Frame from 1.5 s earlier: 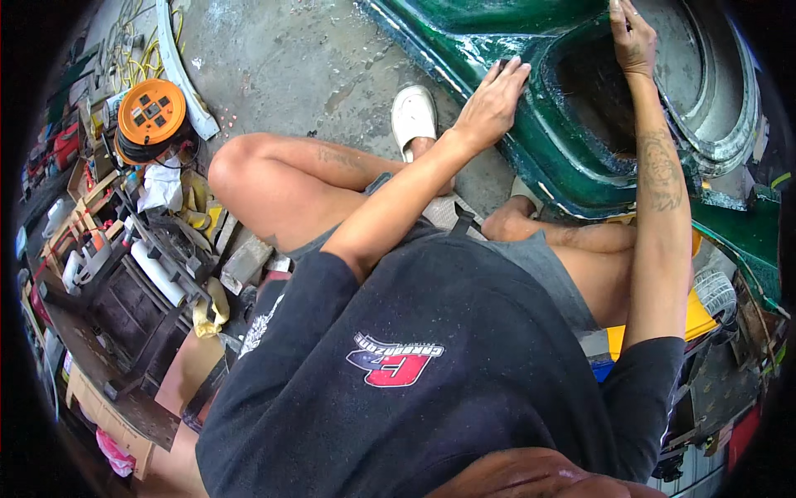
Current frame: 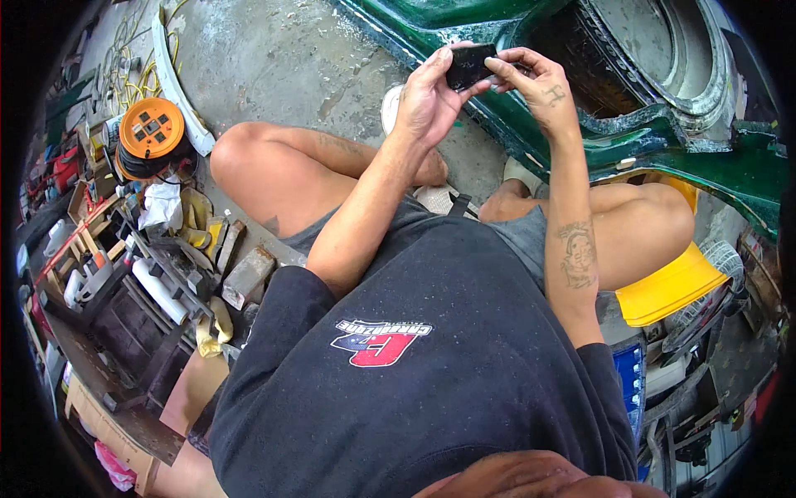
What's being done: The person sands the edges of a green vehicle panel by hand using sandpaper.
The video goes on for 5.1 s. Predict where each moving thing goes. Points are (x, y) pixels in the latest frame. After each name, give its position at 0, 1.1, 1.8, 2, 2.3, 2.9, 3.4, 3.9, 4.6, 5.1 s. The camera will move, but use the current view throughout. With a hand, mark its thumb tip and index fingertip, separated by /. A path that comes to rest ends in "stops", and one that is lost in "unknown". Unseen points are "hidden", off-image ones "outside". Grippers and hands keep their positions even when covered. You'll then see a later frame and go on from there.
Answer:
small piece of dark sandpaper: (470, 66) (490, 35) (490, 30) (492, 52) (492, 40) (487, 39) (493, 34) (496, 23) (484, 32) (475, 40)
black sanding block: (474, 65) outside outside outside outside outside outside outside (582, 2) outside
left hand: (443, 50)/(466, 42) (500, 38)/(491, 37) (498, 37)/(491, 39) (499, 57)/(492, 57) (501, 52)/(499, 48) (495, 46)/(489, 42) (500, 44)/(497, 42) (499, 30)/(496, 27) (503, 59)/(501, 57) (488, 38)/(475, 31)
right hand: (490, 64)/(491, 57) outside outside outside outside outside outside outside outside outside

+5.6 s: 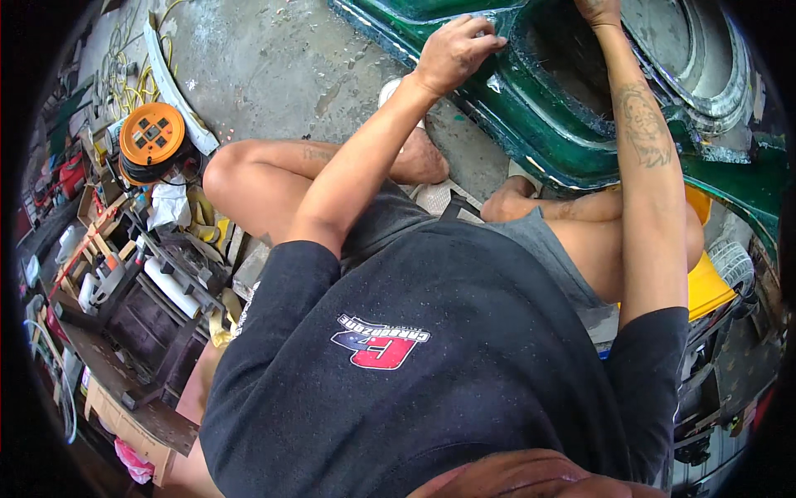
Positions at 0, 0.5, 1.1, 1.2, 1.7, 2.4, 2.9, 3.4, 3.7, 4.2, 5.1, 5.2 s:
small piece of dark sandpaper: (489, 35) (497, 68) (499, 83) (503, 86) (523, 99) (534, 117) (602, 139) (592, 143) (598, 137) (619, 136) (584, 130) (573, 128)
left hand: (493, 50)/(505, 44) (501, 80)/(508, 70) (493, 91)/(510, 82) (521, 128)/(545, 121) (514, 104)/(530, 100) (532, 119)/(540, 117) (593, 151)/(595, 150) (587, 154)/(592, 148) (592, 150)/(598, 145) (615, 151)/(616, 143) (580, 135)/(589, 131) (564, 136)/(574, 135)
right hand: outside outside outside outside outside (671, 106)/(665, 87) (661, 101)/(666, 86) (667, 102)/(673, 90) (679, 99)/(680, 105) (698, 96)/(703, 106) (669, 156)/(650, 136) (668, 154)/(648, 136)

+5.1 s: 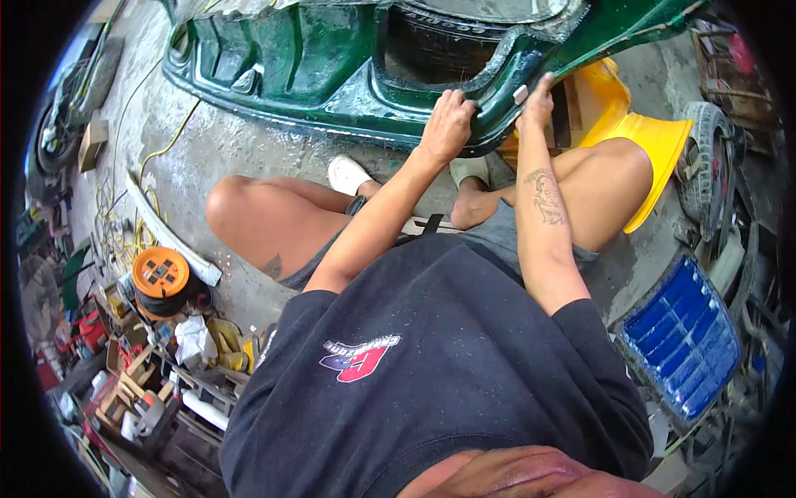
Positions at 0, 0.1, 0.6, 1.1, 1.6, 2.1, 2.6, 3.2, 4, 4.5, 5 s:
small piece of dark sandpaper: (470, 106) (459, 110) (470, 104) (465, 116) (412, 116) hidden hidden hidden hidden hidden hidden
left hand: (469, 111)/(474, 104) (458, 120)/(465, 114) (463, 112)/(475, 107) (464, 124)/(472, 114) (411, 116)/(417, 115) (432, 124)/(440, 119) (410, 117)/(416, 112) (403, 117)/(409, 112) (423, 123)/(433, 117) (426, 117)/(433, 114) (441, 118)/(444, 116)

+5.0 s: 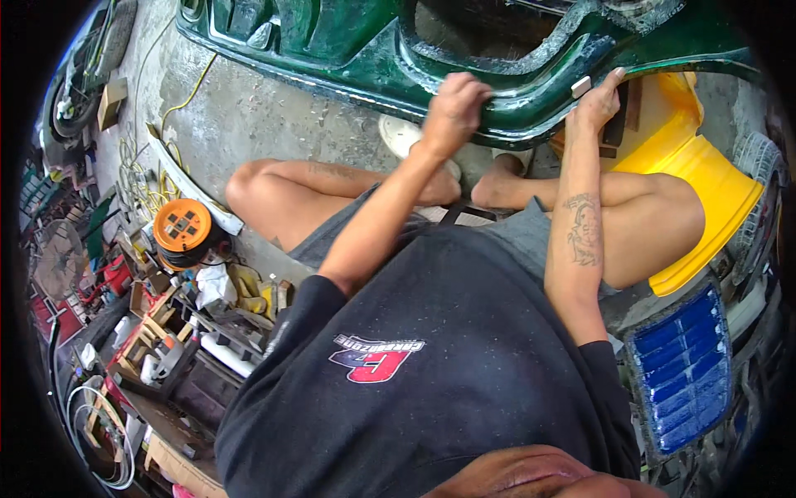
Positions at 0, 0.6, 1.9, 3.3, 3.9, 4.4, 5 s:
small piece of dark sandpaper: hidden (495, 95) (526, 76) (527, 82) (562, 36) (527, 80) (529, 77)
left hand: (484, 96)/(488, 94) (498, 104)/(502, 89) (523, 92)/(528, 90) (518, 96)/(528, 88) (554, 60)/(560, 54) (520, 93)/(528, 85) (520, 98)/(530, 88)
right hand: (625, 69)/(601, 63) (622, 70)/(599, 65) (596, 59)/(578, 73) stops

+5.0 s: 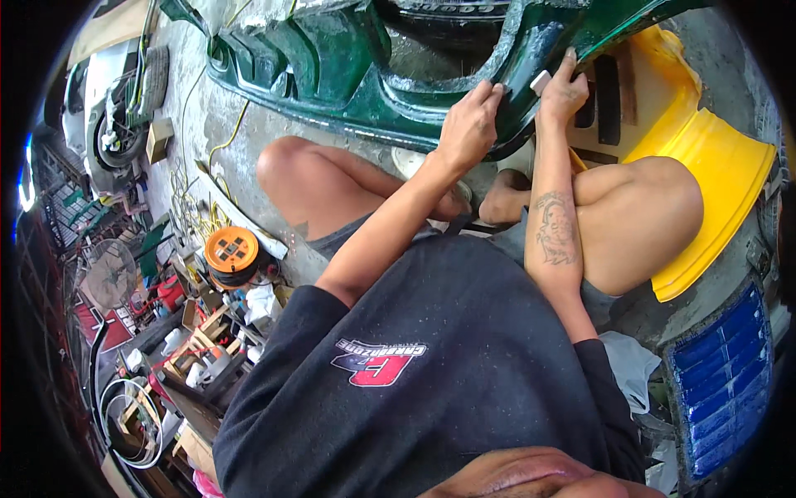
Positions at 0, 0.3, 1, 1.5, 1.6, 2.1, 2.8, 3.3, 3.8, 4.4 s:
small piece of dark sandpaper: (498, 87) (510, 77) (501, 80) (517, 44) (514, 50) (469, 106) (457, 108) (417, 115) (581, 110) hidden
left hand: (494, 110)/(501, 98) (502, 96)/(513, 81) (496, 100)/(507, 77) (512, 73)/(518, 60) (508, 78)/(517, 64) (459, 127)/(478, 104) (448, 130)/(468, 107) (400, 111)/(416, 100) (571, 109)/(574, 107) (574, 95)/(578, 84)
right hand: (570, 48)/(564, 66) (567, 48)/(564, 65) (566, 48)/(560, 64) (563, 40)/(560, 62) (564, 42)/(561, 64) (576, 45)/(567, 61) (578, 46)/(571, 59) (606, 52)/(586, 61) unknown

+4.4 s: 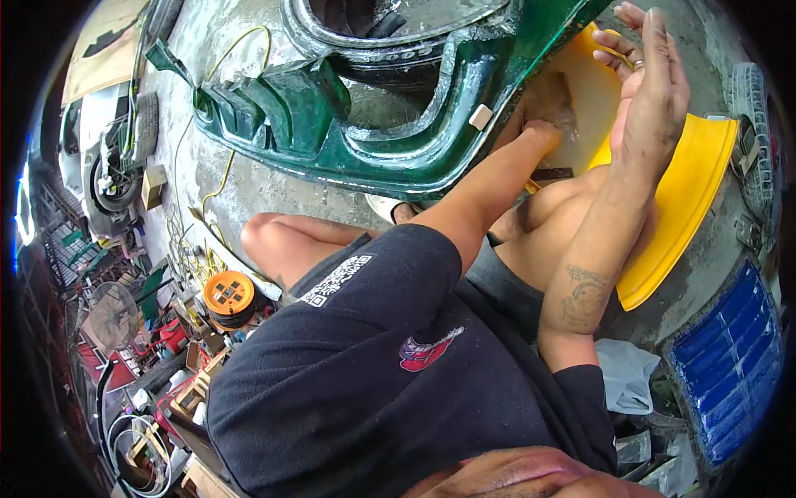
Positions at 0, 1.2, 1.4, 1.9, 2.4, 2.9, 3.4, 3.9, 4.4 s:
small piece of dark sandpaper: hidden (444, 113) (448, 107) (437, 119) (428, 112) (433, 122) (429, 128) (414, 130) (424, 126)
left hand: (553, 131)/(557, 121) (450, 120)/(451, 109) (442, 118)/(444, 107) (408, 112)/(434, 108) (420, 124)/(413, 97) (427, 136)/(423, 121) (423, 140)/(419, 123) (399, 149)/(397, 129) (409, 132)/(410, 127)
right hand: (664, 22)/(629, 9) (450, 103)/(455, 101) (455, 100)/(457, 94) (457, 112)/(439, 108) (444, 124)/(437, 100) (445, 130)/(434, 109) (447, 132)/(443, 123) (443, 125)/(426, 114) (436, 135)/(432, 125)

